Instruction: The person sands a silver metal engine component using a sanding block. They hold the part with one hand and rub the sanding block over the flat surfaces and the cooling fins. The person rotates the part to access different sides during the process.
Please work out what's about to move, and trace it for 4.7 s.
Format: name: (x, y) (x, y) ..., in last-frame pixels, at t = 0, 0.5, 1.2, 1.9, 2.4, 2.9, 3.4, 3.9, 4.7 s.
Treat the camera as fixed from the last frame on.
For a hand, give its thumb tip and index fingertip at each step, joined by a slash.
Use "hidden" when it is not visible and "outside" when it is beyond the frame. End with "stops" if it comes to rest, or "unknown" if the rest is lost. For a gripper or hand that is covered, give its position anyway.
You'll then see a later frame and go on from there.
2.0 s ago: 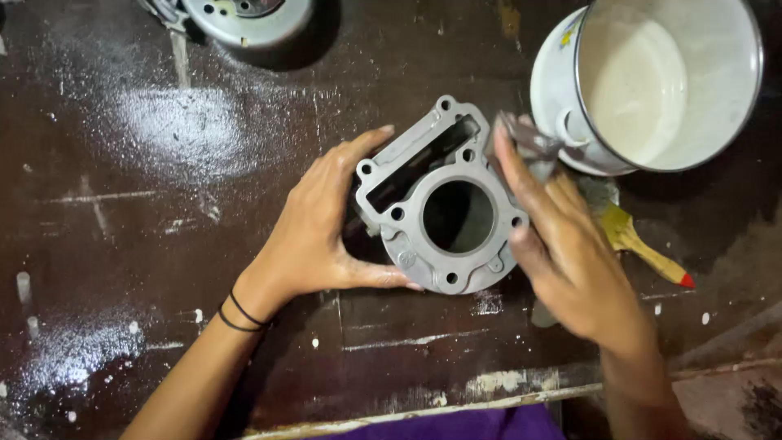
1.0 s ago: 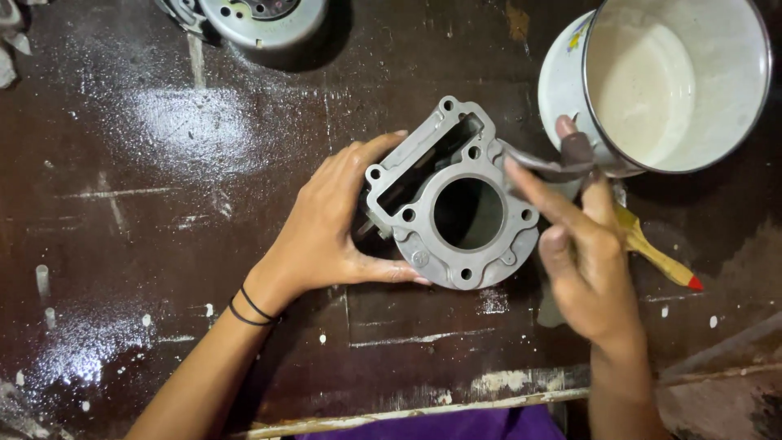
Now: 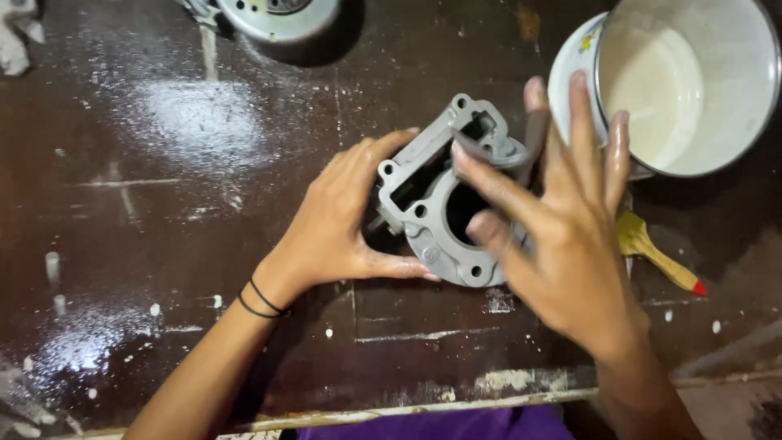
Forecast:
gray-brown sanding pad: (507, 153) (487, 185) (445, 178) (454, 151) (435, 157) (457, 150) (478, 127) (489, 100) (527, 84)
right hand: (476, 220)/(459, 160) (445, 253)/(437, 183) (413, 252)/(393, 189) (432, 226)/(418, 173) (414, 242)/(399, 177) (438, 216)/(412, 174) (450, 190)/(434, 150) (468, 160)/(444, 124) (471, 164)/(489, 72)

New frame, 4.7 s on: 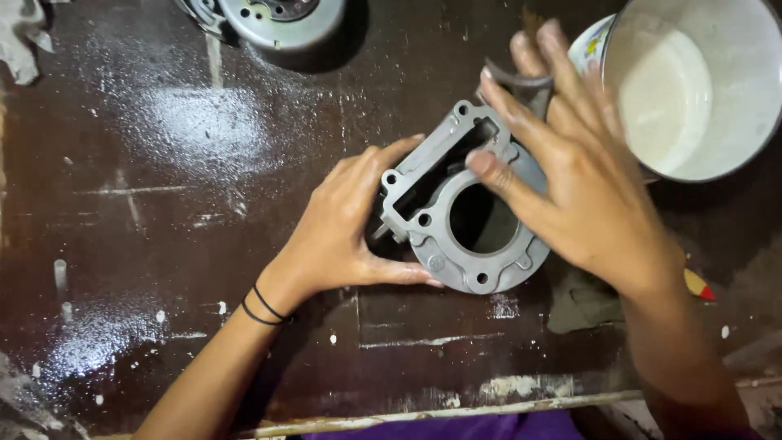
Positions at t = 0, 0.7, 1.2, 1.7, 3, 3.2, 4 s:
gray-brown sanding pad: (523, 88) (587, 77) (529, 109) (487, 126) (462, 171) (456, 197) (493, 226)
right hand: (469, 167)/(487, 78) (557, 105)/(605, 14) (532, 129)/(536, 100) (485, 219)/(503, 105) (455, 299)/(470, 174) (451, 343)/(455, 207) (446, 386)/(453, 256)

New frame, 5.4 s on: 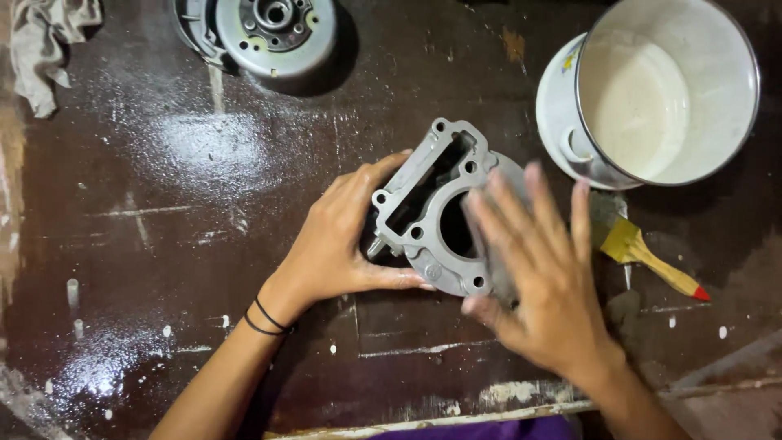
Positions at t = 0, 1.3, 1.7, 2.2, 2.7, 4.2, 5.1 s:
gray-brown sanding pad: (503, 232) (488, 209) (451, 236) (469, 232) (505, 210) (486, 270) (541, 268)
right hand: (470, 300)/(479, 197) (439, 259)/(476, 143) (402, 347)/(409, 220) (436, 339)/(444, 206) (462, 304)/(490, 165) (476, 361)/(449, 258) (518, 340)/(511, 240)

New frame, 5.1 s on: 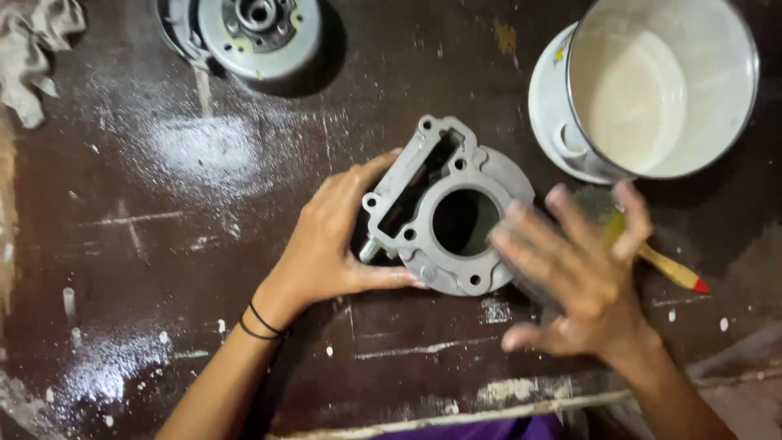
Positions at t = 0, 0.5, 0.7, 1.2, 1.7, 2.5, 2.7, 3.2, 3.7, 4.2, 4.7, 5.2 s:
gray-brown sanding pad: (532, 263) (542, 253) (517, 290) (505, 290) (526, 257) (529, 248) (513, 264) (469, 282) (445, 281) (442, 275) (457, 217) (488, 163)
right hand: (510, 335)/(503, 236) (512, 312)/(509, 228) (483, 351)/(476, 281) (477, 368)/(469, 289) (492, 313)/(494, 240) (491, 299)/(499, 220) (485, 322)/(483, 250) (445, 360)/(432, 266) (421, 375)/(401, 269) (418, 367)/(397, 263) (436, 326)/(418, 206) (463, 237)/(451, 114)

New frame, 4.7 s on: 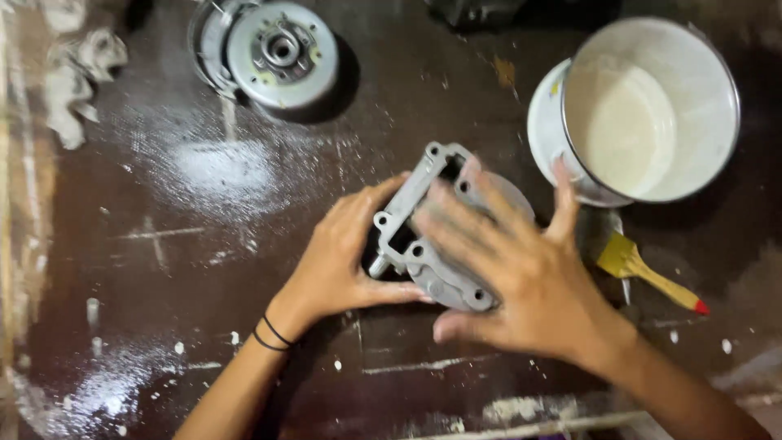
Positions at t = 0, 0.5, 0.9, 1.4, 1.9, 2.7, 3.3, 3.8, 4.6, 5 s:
silver engine cylinder block: (450, 229) (449, 231) (438, 237) (441, 240) (451, 233) (449, 225) (459, 227) (443, 243) (438, 239) (442, 234)
gray-brown sanding pad: (458, 232) (485, 184) (444, 203) (435, 207) (431, 217) (416, 220) (419, 240) (437, 197) (441, 193) (420, 207)
left hand: (426, 297)/(405, 181) (427, 299)/(404, 177) (426, 295)/(398, 180) (427, 296)/(403, 180) (427, 296)/(406, 180) (422, 293)/(399, 179) (428, 298)/(408, 183) (421, 296)/(393, 188) (423, 296)/(393, 185) (416, 292)/(388, 191)
right hand: (438, 334)/(422, 222) (463, 251)/(453, 140) (432, 294)/(407, 185) (434, 311)/(400, 215) (422, 326)/(390, 225) (395, 340)/(374, 227) (414, 357)/(378, 246) (421, 304)/(398, 198) (417, 288)/(402, 184) (401, 314)/(385, 205)

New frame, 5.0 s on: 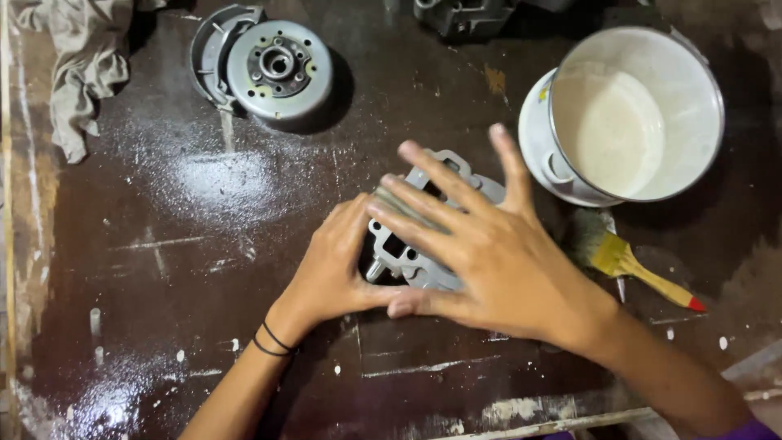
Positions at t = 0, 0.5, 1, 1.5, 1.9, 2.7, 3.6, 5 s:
gray-brown sanding pad: (409, 208) (409, 201) (403, 197) (417, 214) (417, 209) (427, 206) (452, 170) (448, 181)
left hand: (411, 295)/(382, 196) (413, 291)/(384, 195) (418, 296)/(387, 197) (418, 296)/(391, 182) (418, 298)/(390, 194) (419, 294)/(389, 190) (422, 301)/(402, 199) (425, 303)/(397, 187)
right hand: (391, 311)/(376, 207) (399, 296)/(376, 201) (392, 276)/(374, 189) (399, 307)/(392, 210) (395, 293)/(386, 198) (402, 291)/(394, 194) (433, 258)/(427, 152) (419, 274)/(416, 178)

